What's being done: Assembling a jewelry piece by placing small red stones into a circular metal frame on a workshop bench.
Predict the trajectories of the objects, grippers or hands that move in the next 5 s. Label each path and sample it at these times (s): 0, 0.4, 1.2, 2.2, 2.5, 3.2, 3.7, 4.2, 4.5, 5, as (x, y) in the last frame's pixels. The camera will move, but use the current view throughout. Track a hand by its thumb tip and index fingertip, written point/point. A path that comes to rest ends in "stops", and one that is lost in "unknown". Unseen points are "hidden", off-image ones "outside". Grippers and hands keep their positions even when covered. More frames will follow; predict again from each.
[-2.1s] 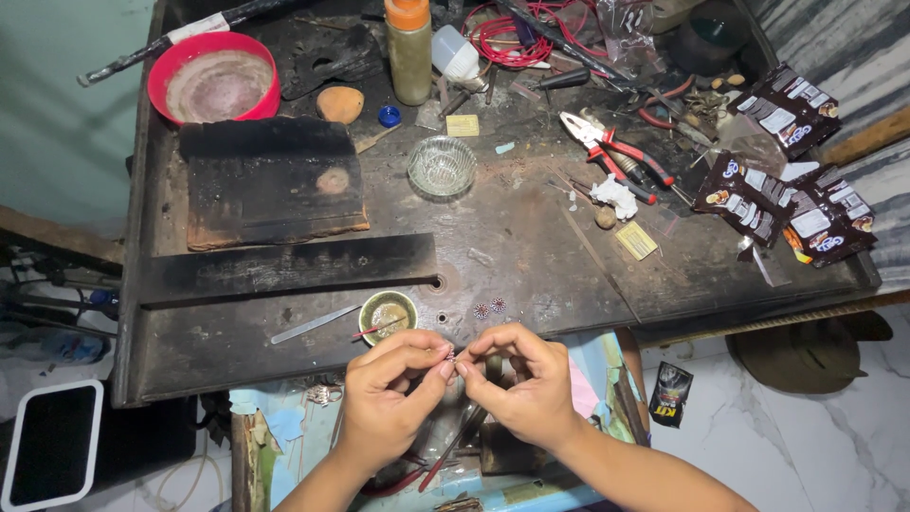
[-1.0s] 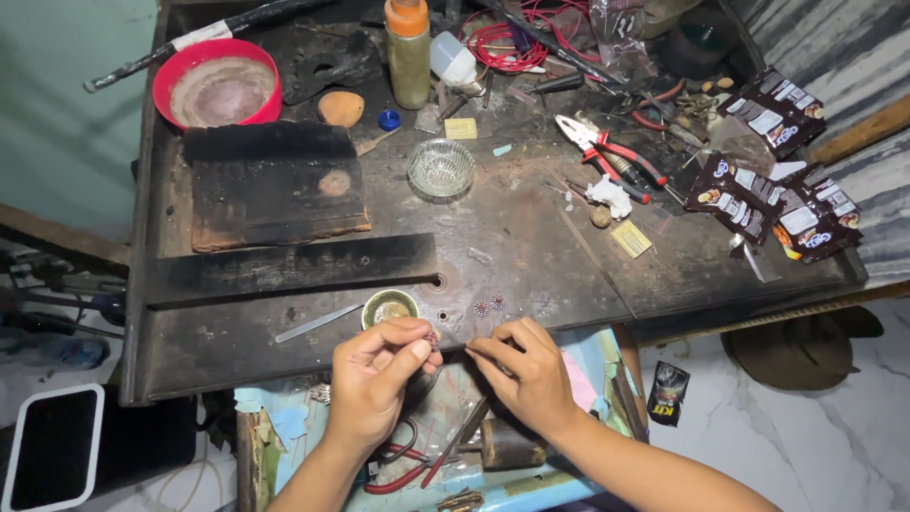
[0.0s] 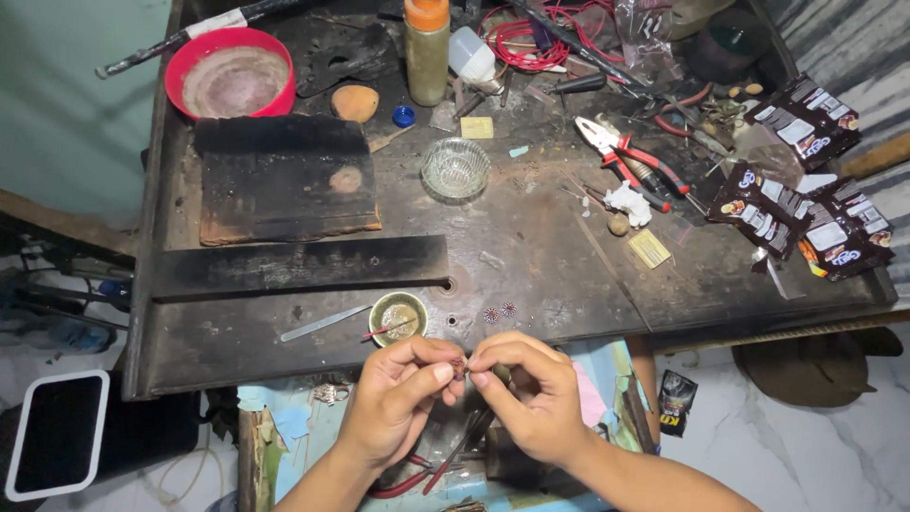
left hand: (450, 373)/(451, 364) (454, 372)/(455, 366) (453, 373)/(454, 367) (451, 374)/(452, 370) (451, 377)/(452, 373) (453, 383)/(456, 381) (451, 389)/(453, 390) stops

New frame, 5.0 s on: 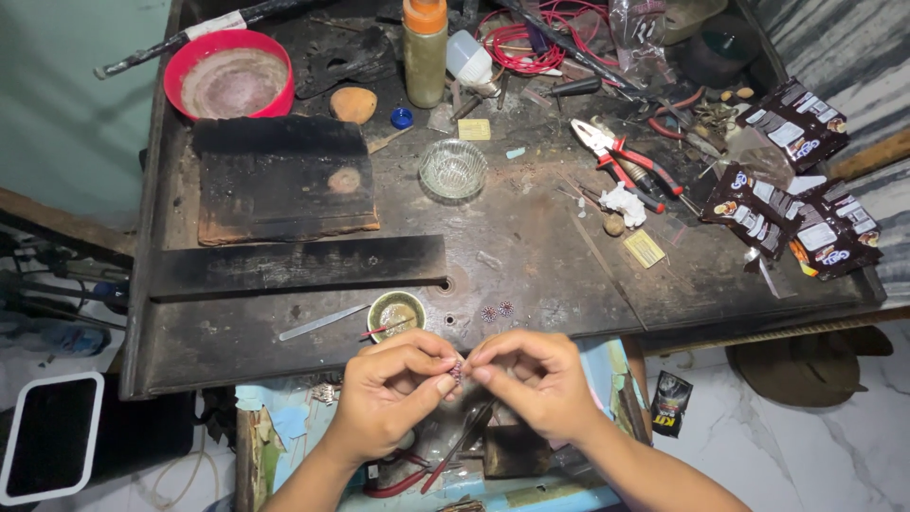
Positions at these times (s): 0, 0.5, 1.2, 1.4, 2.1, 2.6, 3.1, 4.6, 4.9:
small round metal jewelry piece: (458, 370) (427, 343) (431, 345) (432, 346) (452, 357) (453, 359) (453, 358) (462, 357) (462, 356)
left hand: (450, 379)/(449, 381) (417, 351)/(418, 342) (424, 351)/(427, 344) (423, 352)/(427, 343) (444, 365)/(445, 361) (445, 365)/(446, 363) (448, 365)/(448, 363) (455, 364)/(453, 364) (455, 363)/(455, 363)
right hand: (475, 371)/(476, 366) (486, 360)/(485, 328) (490, 353)/(483, 349) (468, 353)/(465, 352) (477, 373)/(483, 371) (477, 374)/(483, 370) (476, 374)/(482, 367) (479, 361)/(479, 362) (478, 363)/(478, 361)

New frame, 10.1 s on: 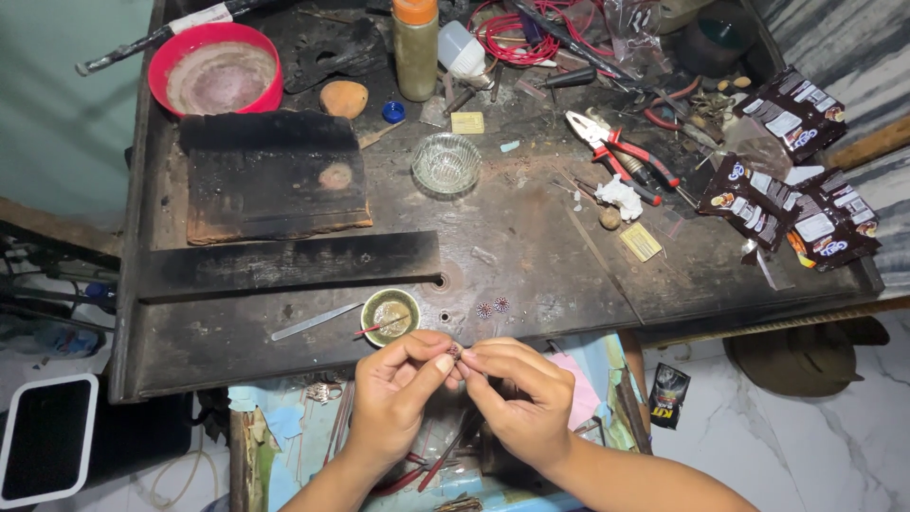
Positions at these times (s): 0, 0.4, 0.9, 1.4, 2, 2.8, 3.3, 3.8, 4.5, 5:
left hand: (448, 360)/(448, 360) (447, 361)/(447, 363) (447, 362)/(447, 366) (447, 361)/(447, 366) (447, 362)/(444, 372) (447, 362)/(447, 381) (449, 363)/(451, 363) (450, 367)/(450, 371) (451, 367)/(450, 379) (452, 364)/(456, 384)

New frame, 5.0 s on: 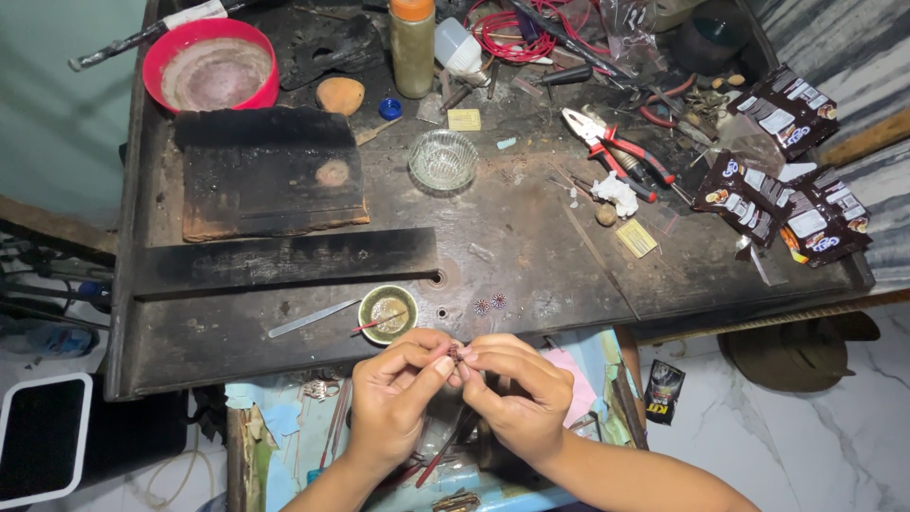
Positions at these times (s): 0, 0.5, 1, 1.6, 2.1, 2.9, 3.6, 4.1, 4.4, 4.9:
small round metal jewelry piece: (454, 353) (455, 353) (456, 353) (457, 367) (464, 370) (463, 358) (488, 311) (497, 329) stops
small pliers with dark red handles: (409, 465) (409, 465) (409, 465) (409, 465) (409, 465) (409, 465) (435, 454) (446, 449) (449, 444) (481, 415)
left hand: (449, 361)/(453, 381) (450, 361)/(455, 381) (451, 361)/(455, 381) (447, 379)/(448, 369) (451, 378)/(454, 371) (445, 373)/(449, 349) (423, 443)/(433, 439) (414, 442)/(426, 439) (427, 449)/(428, 449) (483, 405)/(509, 406)
right hand: (463, 366)/(468, 362) (463, 368)/(469, 364) (465, 369)/(470, 365) (465, 369)/(469, 364) (472, 376)/(481, 372) (472, 367)/(480, 363) (490, 316)/(500, 313) (497, 332)/(512, 330) (500, 335)/(516, 333) (504, 334)/(518, 330)

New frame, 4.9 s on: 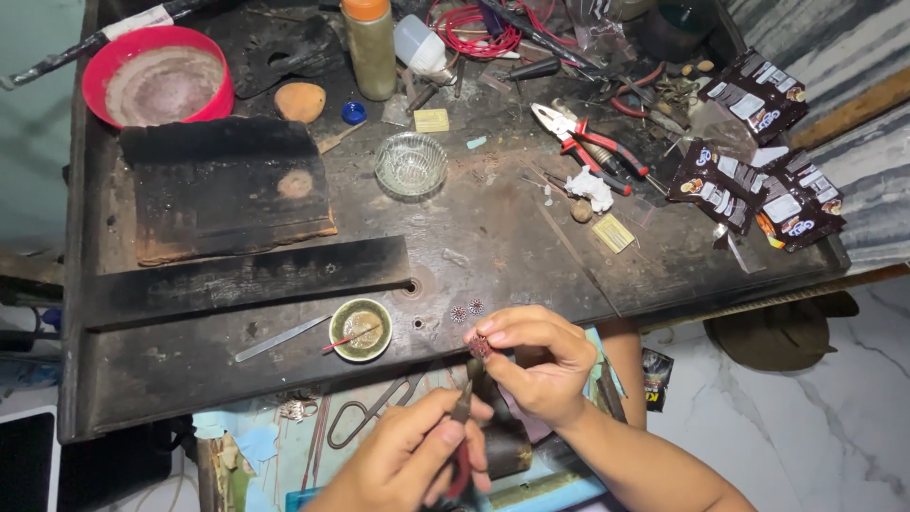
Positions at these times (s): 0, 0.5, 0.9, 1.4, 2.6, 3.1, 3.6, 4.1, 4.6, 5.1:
small round metal jewelry piece: (479, 346) (469, 357) (467, 357) (465, 359) (473, 358) (448, 386) (442, 387) stops
small pliers with dark red handles: (461, 434) (475, 432) (474, 431) (472, 431) (450, 437) (414, 482) stops
left hand: (461, 425)/(489, 421) (467, 424)/(496, 408) (468, 421)/(497, 408) (466, 418)/(494, 408) (454, 470)/(457, 470) (440, 404)/(439, 388) (436, 403)/(435, 390) (436, 405)/(434, 397) stops
right hand: (480, 348)/(494, 343) (468, 359)/(481, 354) (468, 361)/(482, 358) (466, 364)/(480, 359) (474, 363)/(488, 358) (454, 395)/(461, 388) (451, 402)/(454, 389) (460, 410)/(453, 396) stops

